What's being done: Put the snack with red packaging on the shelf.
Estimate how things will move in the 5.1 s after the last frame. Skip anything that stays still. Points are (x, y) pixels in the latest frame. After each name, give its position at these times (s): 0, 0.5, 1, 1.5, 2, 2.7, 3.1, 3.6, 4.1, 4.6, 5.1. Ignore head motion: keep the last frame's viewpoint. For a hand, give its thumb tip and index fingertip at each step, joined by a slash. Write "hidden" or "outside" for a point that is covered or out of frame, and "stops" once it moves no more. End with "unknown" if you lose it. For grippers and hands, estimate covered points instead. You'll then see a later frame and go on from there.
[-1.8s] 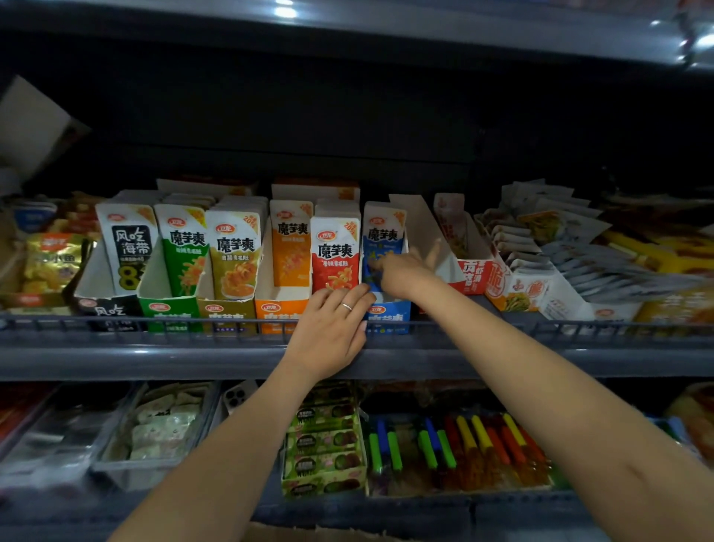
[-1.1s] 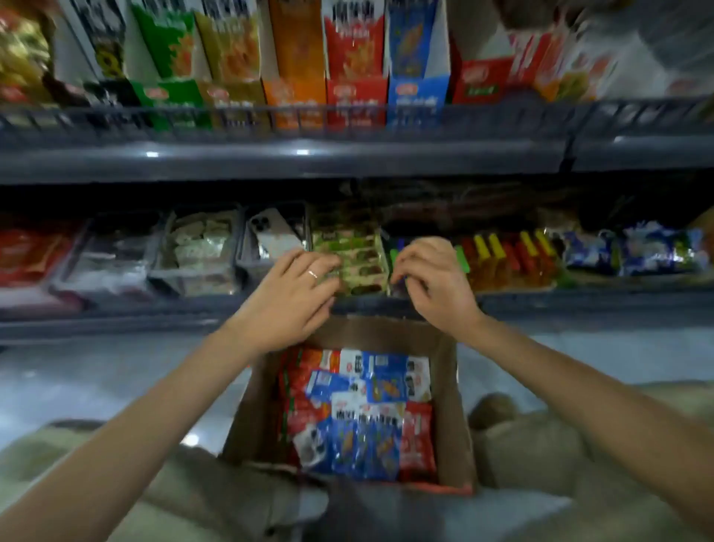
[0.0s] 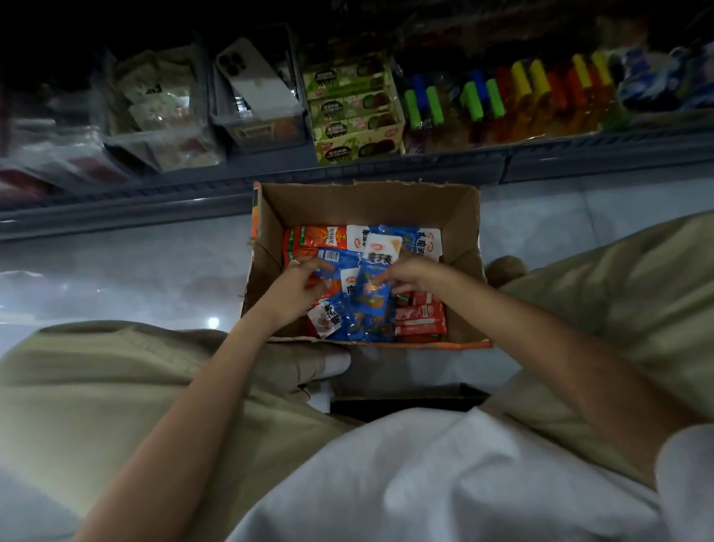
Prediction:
blue snack packet: (377, 272) (304, 244) (297, 239) (316, 191) hidden hidden hidden hidden hidden hidden hidden
blue snack packet: hidden (379, 303) (377, 277) (338, 214) (407, 95) hidden hidden outside outside outside outside
left hand: (330, 284)/(335, 271) (310, 265)/(312, 252) (306, 260)/(306, 249) (355, 232)/(344, 207) (402, 134)/(387, 100) outside outside outside outside outside outside
right hand: (373, 284)/(381, 271) (386, 299)/(374, 295) (375, 281)/(380, 276) (355, 224)/(355, 212) (421, 11)/outside unknown

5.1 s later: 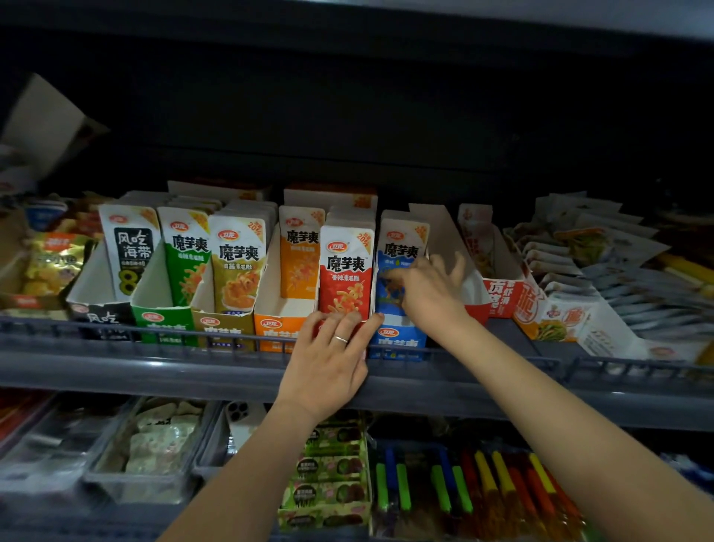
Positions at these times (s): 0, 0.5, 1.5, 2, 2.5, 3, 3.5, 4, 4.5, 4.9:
left hand: (361, 347)/(371, 310) (361, 348)/(371, 309) outside outside outside outside outside outside outside outside
right hand: (402, 289)/(382, 264) (404, 280)/(393, 247) outside outside outside outside outside outside outside outside

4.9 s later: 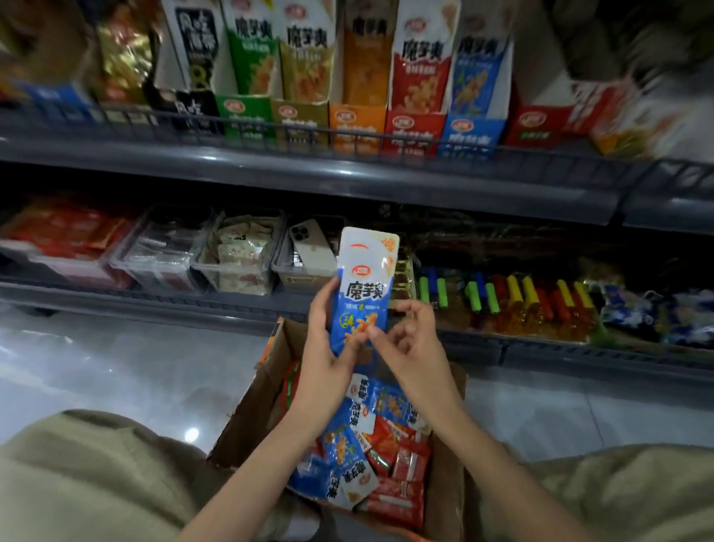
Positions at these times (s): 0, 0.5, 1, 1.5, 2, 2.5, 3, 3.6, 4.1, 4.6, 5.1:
blue snack packet: (361, 300) (483, 163) outside (520, 1) (485, 56) (479, 68) (479, 63) (481, 59) (478, 73) stops
blue snack packet: (348, 464) (348, 464) (348, 464) (348, 464) (348, 464) (348, 464) (348, 464) (348, 464) (348, 464) (348, 464) (336, 448)
left hand: (366, 328)/(345, 282) (463, 208)/(451, 179) (456, 154)/(450, 119) (451, 157)/(453, 114) (451, 159)/(452, 114) (451, 160)/(450, 115) (451, 160)/(452, 114) (450, 162)/(450, 115) (442, 176)/(449, 124) (303, 415)/(304, 410) (282, 405)/(290, 398)
right hand: (367, 328)/(389, 308) (470, 176)/(484, 144) (570, 9)/outside (514, 11)/outside (483, 59)/(494, 44) (480, 80)/(508, 5) (491, 65)/(487, 28) (473, 90)/(456, 76) (505, 120)/(476, 117) (393, 392)/(382, 405) (349, 497)/(352, 489)

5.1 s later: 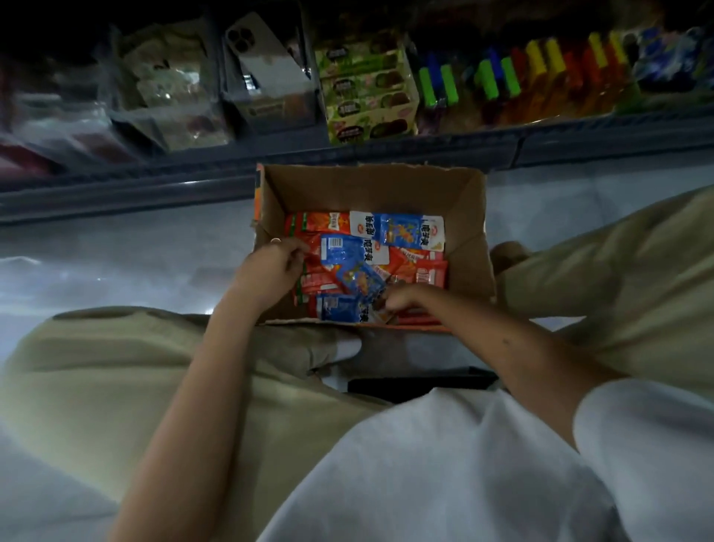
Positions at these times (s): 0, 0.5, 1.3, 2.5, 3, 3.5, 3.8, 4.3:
blue snack packet: (363, 282) (342, 267) (278, 208) (343, 163) (347, 137) hidden hidden hidden
blue snack packet: (345, 308) (345, 308) (349, 309) (329, 212) (330, 206) (428, 162) (445, 19) hidden
left hand: (301, 252)/(306, 245) (307, 269)/(313, 235) (270, 236)/(277, 224) (355, 238)/(336, 193) (333, 200)/(332, 197) (454, 179)/(398, 107) (489, 10)/outside outside
right hand: (385, 317)/(384, 311) (368, 262)/(355, 270) (381, 322)/(382, 308) (363, 192)/(329, 179) (358, 172)/(360, 164) (448, 94)/(451, 96) outside unknown

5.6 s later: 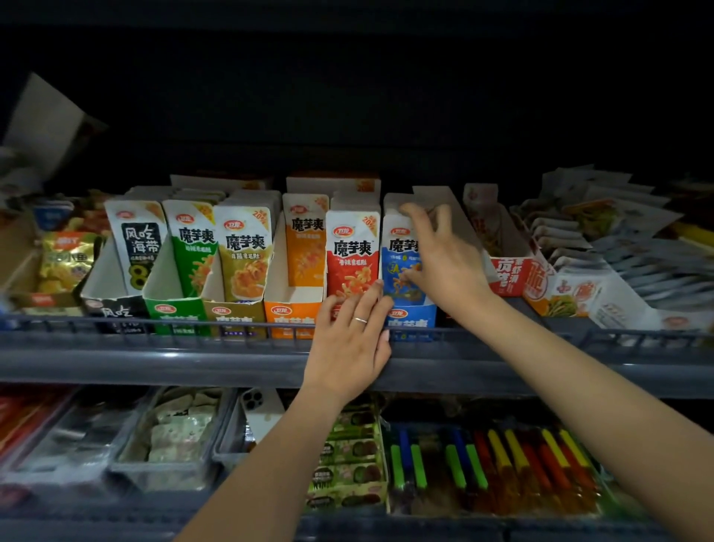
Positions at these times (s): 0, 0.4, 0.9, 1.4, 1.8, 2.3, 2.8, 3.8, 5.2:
left hand: (385, 327)/(382, 297) (385, 327)/(383, 297) (385, 327)/(382, 297) (386, 326)/(380, 297) (380, 337)/(381, 292) outside outside outside outside
right hand: (406, 274)/(406, 206) (407, 266)/(423, 203) (400, 267)/(401, 249) (393, 268)/(388, 248) (425, 321)/(416, 314) outside outside outside outside

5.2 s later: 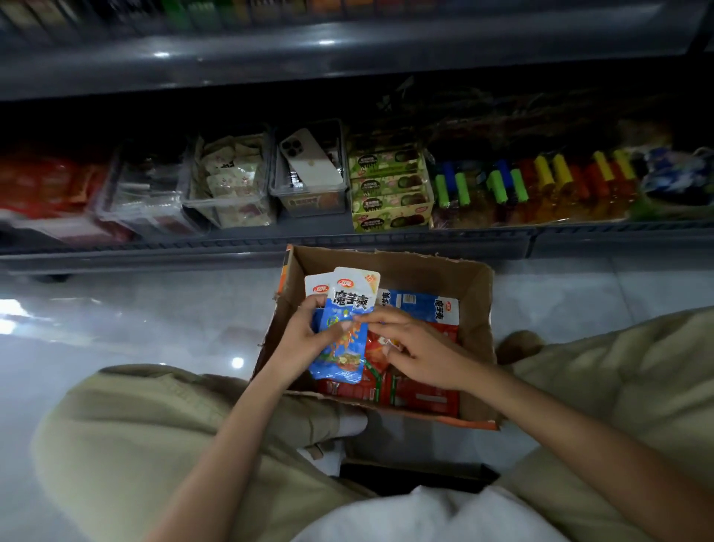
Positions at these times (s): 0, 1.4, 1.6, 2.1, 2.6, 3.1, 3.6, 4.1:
blue snack packet: (347, 324) (474, 94) outside outside outside outside outside outside
left hand: (346, 321)/(340, 309) (489, 119)/(495, 46) outside outside outside stops
right hand: (379, 344)/(355, 322) (506, 30)/(508, 9) outside outside outside outside outside outside

